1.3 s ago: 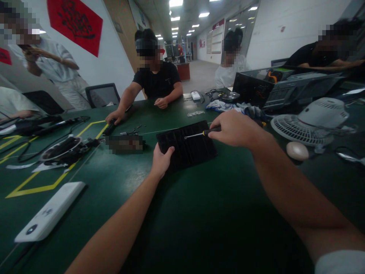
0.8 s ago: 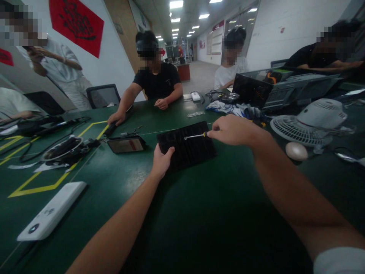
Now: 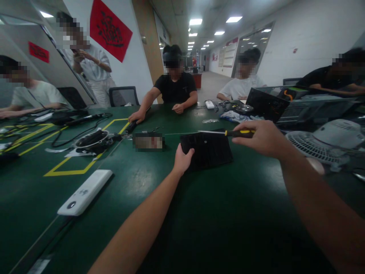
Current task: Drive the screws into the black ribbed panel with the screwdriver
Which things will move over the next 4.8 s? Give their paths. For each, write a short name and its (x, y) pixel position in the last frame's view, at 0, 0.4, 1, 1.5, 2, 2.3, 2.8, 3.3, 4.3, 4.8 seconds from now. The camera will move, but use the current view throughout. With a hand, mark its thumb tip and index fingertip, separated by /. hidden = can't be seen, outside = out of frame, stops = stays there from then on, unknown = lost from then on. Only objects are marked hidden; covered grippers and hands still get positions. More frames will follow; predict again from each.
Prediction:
black and yellow screwdriver: (229, 133) (231, 138) (230, 138) (230, 141) (230, 136) stops
right hand: (233, 139)/(232, 134) (236, 140)/(234, 138) (232, 139)/(232, 139) (231, 141)/(232, 143) (233, 136)/(232, 137) (232, 137)/(230, 138) (230, 138)/(227, 137) (231, 140)/(232, 139) (232, 139)/(231, 135) (233, 138)/(231, 135)

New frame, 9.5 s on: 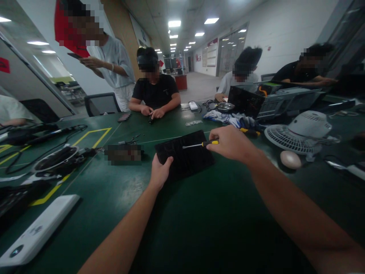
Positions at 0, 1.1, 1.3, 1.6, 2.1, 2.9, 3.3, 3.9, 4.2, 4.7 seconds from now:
black ribbed panel: (185, 155) (186, 155) (186, 155) (185, 155) (185, 155) (186, 155) (186, 154) (184, 154) (193, 152) (206, 142)
black and yellow screwdriver: (205, 144) (206, 146) (207, 140) (206, 143) (205, 143) (206, 143) (228, 135) (252, 135) stops
small silver screw: (184, 147) (184, 147) (184, 147) (184, 148) (183, 148) (184, 146) (184, 147) (184, 146) (192, 144) (204, 138)
left hand: (172, 156)/(167, 151) (172, 157)/(168, 151) (172, 157)/(167, 151) (172, 157)/(167, 151) (172, 157)/(167, 151) (172, 156)/(167, 150) (172, 156)/(168, 150) (173, 156)/(167, 150) (181, 161)/(175, 153) (203, 161)/(195, 162)
right hand: (209, 145)/(211, 144) (211, 149)/(209, 142) (210, 141)/(211, 139) (207, 141)/(209, 141) (205, 142)/(207, 140) (208, 140)/(215, 147) (227, 143)/(228, 143) (234, 147)/(237, 139) (216, 155)/(217, 146) (203, 168)/(200, 157)

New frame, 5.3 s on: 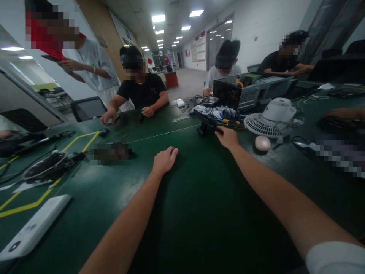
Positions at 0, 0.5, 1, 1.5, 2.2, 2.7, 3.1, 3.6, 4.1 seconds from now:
black ribbed panel: (212, 122) (221, 123) (227, 113) (176, 137) (162, 156) (165, 158) (183, 172) (181, 174) (181, 175)
black plastic stand neck: (202, 129) (202, 129) (202, 129) (202, 129) (202, 129) (197, 138) (209, 129) (189, 134) (174, 159)
left hand: (177, 150)/(175, 153) (179, 155)/(178, 156) (178, 155)/(178, 156) (168, 144)/(173, 140) (152, 159)/(151, 155) (154, 163)/(154, 158) (166, 181)/(173, 171) (160, 184)/(169, 168) (160, 183)/(170, 168)
right hand: (216, 133)/(216, 128) (221, 126)/(222, 126) (221, 125)/(221, 126) (180, 152)/(180, 150) (193, 141)/(196, 129) (194, 138)/(201, 138) (205, 126)/(208, 126) (188, 134)/(192, 126) (172, 161)/(171, 153)

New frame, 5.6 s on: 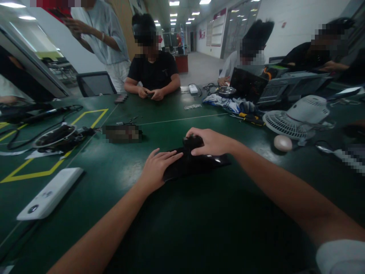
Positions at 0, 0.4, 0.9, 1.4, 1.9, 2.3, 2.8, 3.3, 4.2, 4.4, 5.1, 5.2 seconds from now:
black ribbed panel: (195, 162) (186, 150) (182, 153) (180, 149) (182, 150) (180, 143) (181, 145) (181, 145) (180, 143) stops
left hand: (171, 170)/(182, 154) (160, 157)/(163, 155) (159, 157)/(158, 151) (165, 154)/(162, 148) (170, 148)/(165, 144) (169, 144)/(165, 139) stops
right hand: (191, 154)/(184, 141) (184, 139)/(182, 140) unknown

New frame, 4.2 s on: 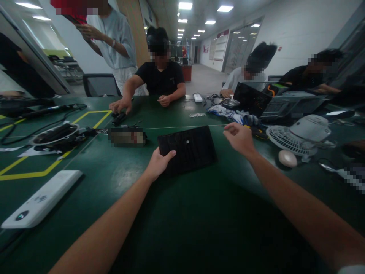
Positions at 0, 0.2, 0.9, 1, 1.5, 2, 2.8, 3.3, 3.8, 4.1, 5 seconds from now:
black and yellow screwdriver: (254, 133) (254, 133) (254, 133) (254, 133) (254, 133) (254, 133) (250, 130) (242, 137) (226, 122) (215, 136) (207, 134)
right hand: (222, 133)/(221, 133) (214, 140)/(210, 139) (184, 142)/(190, 144) (184, 143)/(186, 142) (188, 146)/(184, 141) (190, 150)/(192, 148) (248, 134)/(253, 129) (243, 139)/(244, 138) (234, 127)/(226, 120) (224, 138)/(214, 135) (214, 133)/(207, 136)

